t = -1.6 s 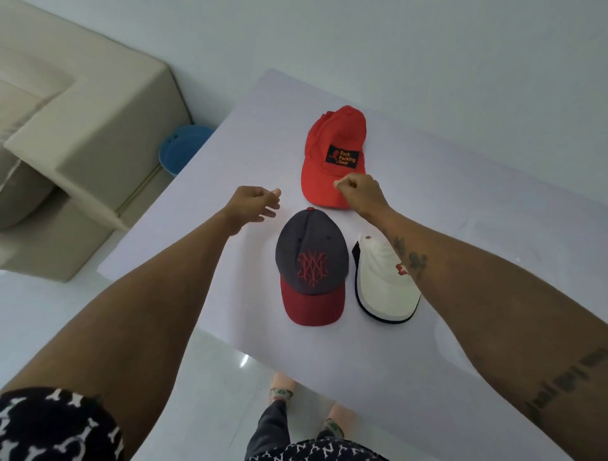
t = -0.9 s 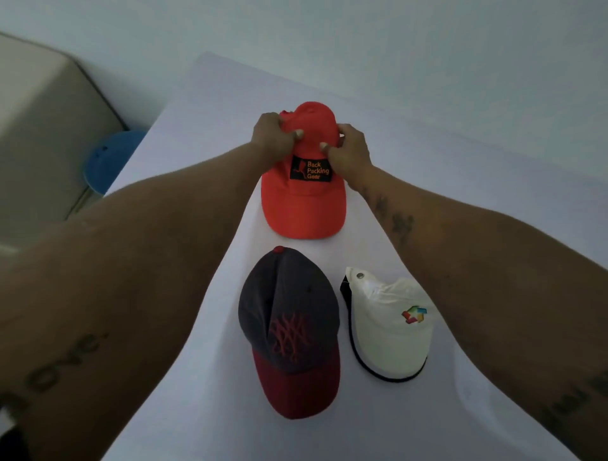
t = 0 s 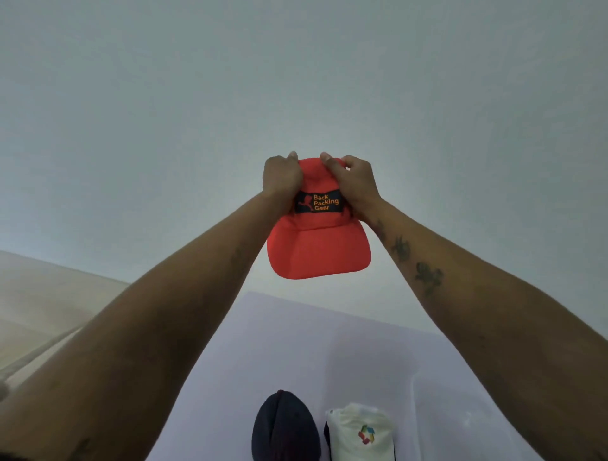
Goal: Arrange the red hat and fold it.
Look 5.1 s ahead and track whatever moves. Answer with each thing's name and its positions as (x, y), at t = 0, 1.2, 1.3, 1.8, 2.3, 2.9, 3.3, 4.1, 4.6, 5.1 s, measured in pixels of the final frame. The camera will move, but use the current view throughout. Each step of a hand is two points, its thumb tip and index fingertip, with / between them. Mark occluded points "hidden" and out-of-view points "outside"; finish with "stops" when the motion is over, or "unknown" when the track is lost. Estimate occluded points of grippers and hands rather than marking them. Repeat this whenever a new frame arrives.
red cap with black patch: (318, 215) (378, 258) (374, 256) (362, 246) (367, 256) (348, 263) (347, 252) (371, 237) (324, 213) (333, 204)
left hand: (294, 153)/(302, 171) (365, 189)/(368, 230) (358, 180)/(360, 221) (327, 169)/(335, 206) (336, 182)/(335, 209) (333, 169)/(336, 201) (311, 185)/(308, 217) (366, 324)/(331, 237) (288, 250)/(279, 214) (331, 242)/(328, 220)
right hand: (321, 155)/(334, 176) (386, 167)/(402, 196) (385, 164)/(403, 195) (384, 174)/(376, 201) (386, 168)/(401, 203) (349, 173)/(350, 184) (367, 178)/(360, 197) (395, 171)/(394, 193) (331, 275)/(332, 215) (348, 242)/(343, 207)

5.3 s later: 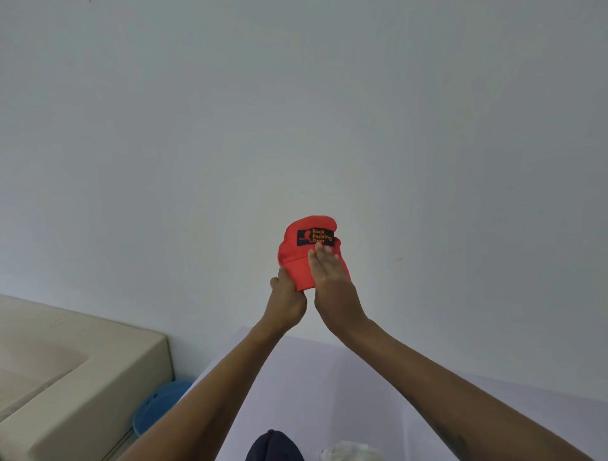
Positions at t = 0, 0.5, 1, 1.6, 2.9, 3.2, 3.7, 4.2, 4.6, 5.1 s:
red cap with black patch: (308, 248) (320, 246) (289, 249) (297, 245) (297, 262) (285, 280) (256, 303) (271, 323) (273, 345) (294, 386)
left hand: (296, 288)/(297, 271) (297, 287)/(300, 267) (286, 285)/(269, 262) (283, 275)/(281, 242) (326, 299)/(335, 270) (254, 229)/(257, 255) (248, 246)/(254, 254) (255, 273)/(256, 284) (262, 306)/(264, 313) (276, 349)/(276, 357)
right hand: (327, 283)/(315, 249) (306, 281)/(290, 271) (326, 282)/(312, 252) (335, 279)/(326, 248) (331, 284)/(324, 261) (317, 289)/(318, 260) (298, 262)/(301, 251) (272, 269)/(272, 282) (279, 310)/(283, 313) (292, 347)/(308, 363)

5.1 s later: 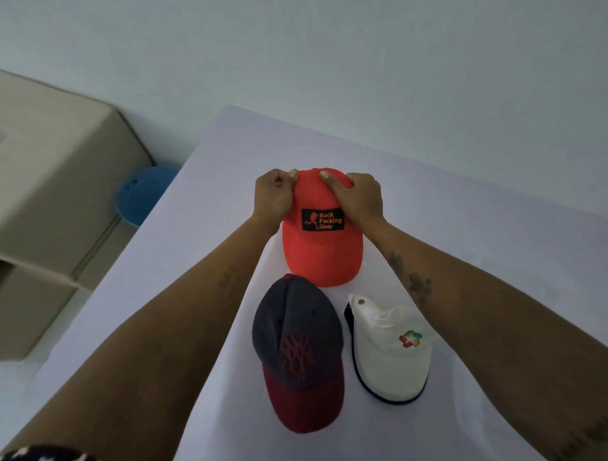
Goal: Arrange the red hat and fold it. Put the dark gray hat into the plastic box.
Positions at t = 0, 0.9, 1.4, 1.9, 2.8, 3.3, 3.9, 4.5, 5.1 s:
dark gray cap with maroon brim: (299, 351) (299, 351) (299, 351) (299, 351) (299, 358) (449, 355) (574, 412) (530, 393) (536, 391)
left hand: (293, 170)/(295, 185) (267, 192)/(275, 195) (293, 213)/(317, 224) (305, 362)/(330, 371) (268, 323)/(273, 337) (404, 291)/(411, 295) (522, 354)/(515, 367) (492, 352)/(486, 354) (517, 363)/(478, 330)
right hand: (322, 170)/(346, 197) (360, 183)/(353, 202) (415, 212)/(403, 223) (388, 325)/(376, 331) (306, 337)/(316, 319) (450, 311)/(454, 302) (589, 377)/(584, 380) (551, 381)/(546, 360) (558, 369)/(562, 349)

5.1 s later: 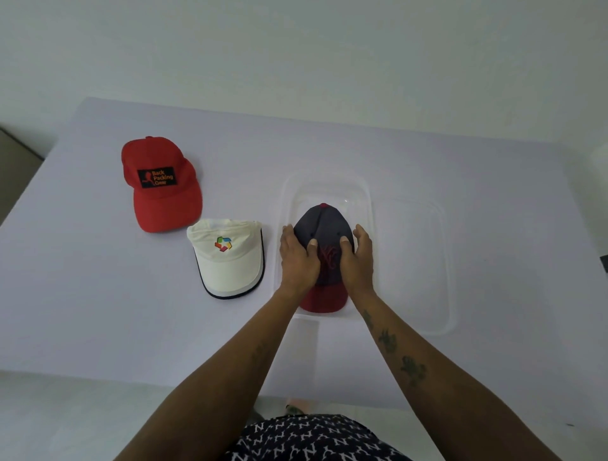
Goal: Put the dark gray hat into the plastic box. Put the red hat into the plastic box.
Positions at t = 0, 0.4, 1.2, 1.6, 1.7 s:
dark gray cap with maroon brim: (324, 257) (325, 257) (296, 270) stops
left hand: (311, 240)/(288, 225) (308, 242)/(290, 224) (108, 159)/(99, 161) (143, 160)/(145, 165) (142, 157)/(146, 163)
right hand: (344, 237)/(356, 225) (343, 234)/(354, 218) (148, 156)/(175, 127) (152, 169)/(166, 157) (156, 166)/(168, 156)

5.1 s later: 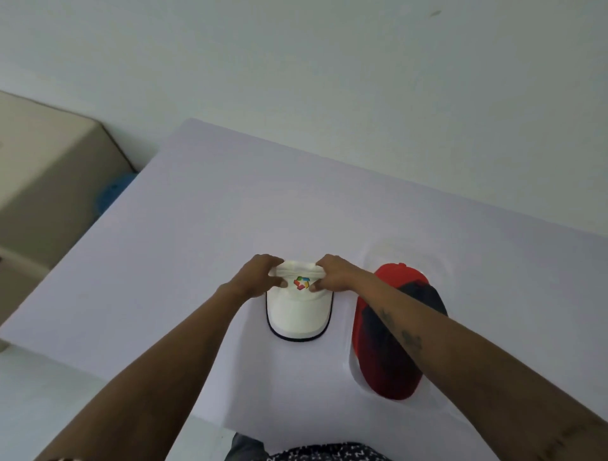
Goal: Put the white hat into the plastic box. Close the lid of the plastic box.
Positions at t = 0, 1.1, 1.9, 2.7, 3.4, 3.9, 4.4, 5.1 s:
red cap with black patch: (391, 278) (406, 281) (421, 279) stops
white hat with colorful logo: (299, 299) (432, 228) (409, 252) (402, 261) (408, 253) stops
clear plastic lid: (495, 361) (495, 361) (495, 361) (495, 361) (495, 361) (495, 361) (503, 363) (439, 324)
left hand: (285, 285)/(283, 274) (404, 275)/(403, 268) (370, 247)/(395, 215) (368, 253)/(387, 251) (358, 314)/(355, 291) (350, 327)/(350, 311) (351, 329)/(352, 313) (349, 319)/(365, 318)
right hand: (309, 290)/(313, 281) (460, 227)/(445, 225) (423, 263)/(421, 259) (416, 269)/(423, 271) (474, 285)/(474, 275) (515, 409)/(532, 405) (556, 416)/(554, 406) (376, 356)/(408, 322)

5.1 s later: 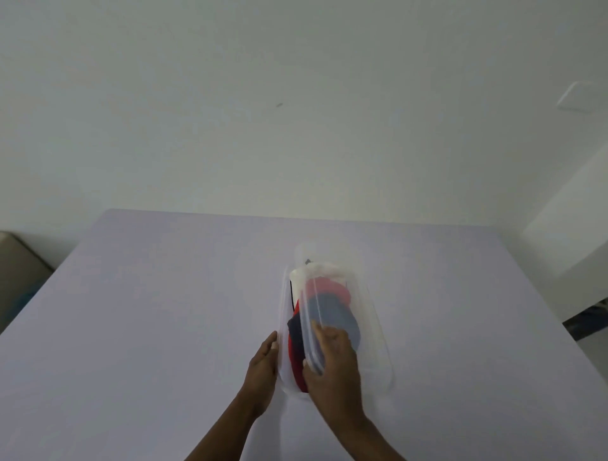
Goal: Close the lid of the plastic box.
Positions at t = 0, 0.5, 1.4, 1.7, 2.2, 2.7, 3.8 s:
red cap with black patch: (325, 288) (325, 288) (325, 288) (325, 288) (325, 288) (327, 282) (321, 228)
dark gray cap with maroon brim: (323, 328) (323, 328) (323, 328) (323, 328) (323, 328) (323, 331) (318, 260)
white hat with colorful logo: (314, 273) (314, 273) (314, 273) (314, 273) (314, 273) (321, 272) (315, 223)
clear plastic box: (331, 333) (331, 333) (331, 333) (331, 333) (331, 333) (329, 328) (323, 264)
clear plastic lid: (342, 318) (341, 320) (331, 326) (330, 328) (330, 328) (329, 324) (323, 262)
left hand: (277, 341)/(292, 336) (301, 314)/(291, 303) (298, 312)/(283, 302) (296, 318)/(284, 313) (297, 321)/(289, 331) (300, 316)/(287, 333) (301, 276)/(292, 278)
right hand: (294, 360)/(312, 322) (298, 362)/(311, 319) (366, 313)/(372, 306) (365, 317)/(374, 309) (364, 318)/(368, 324) (365, 312)/(372, 320) (351, 271)/(360, 274)

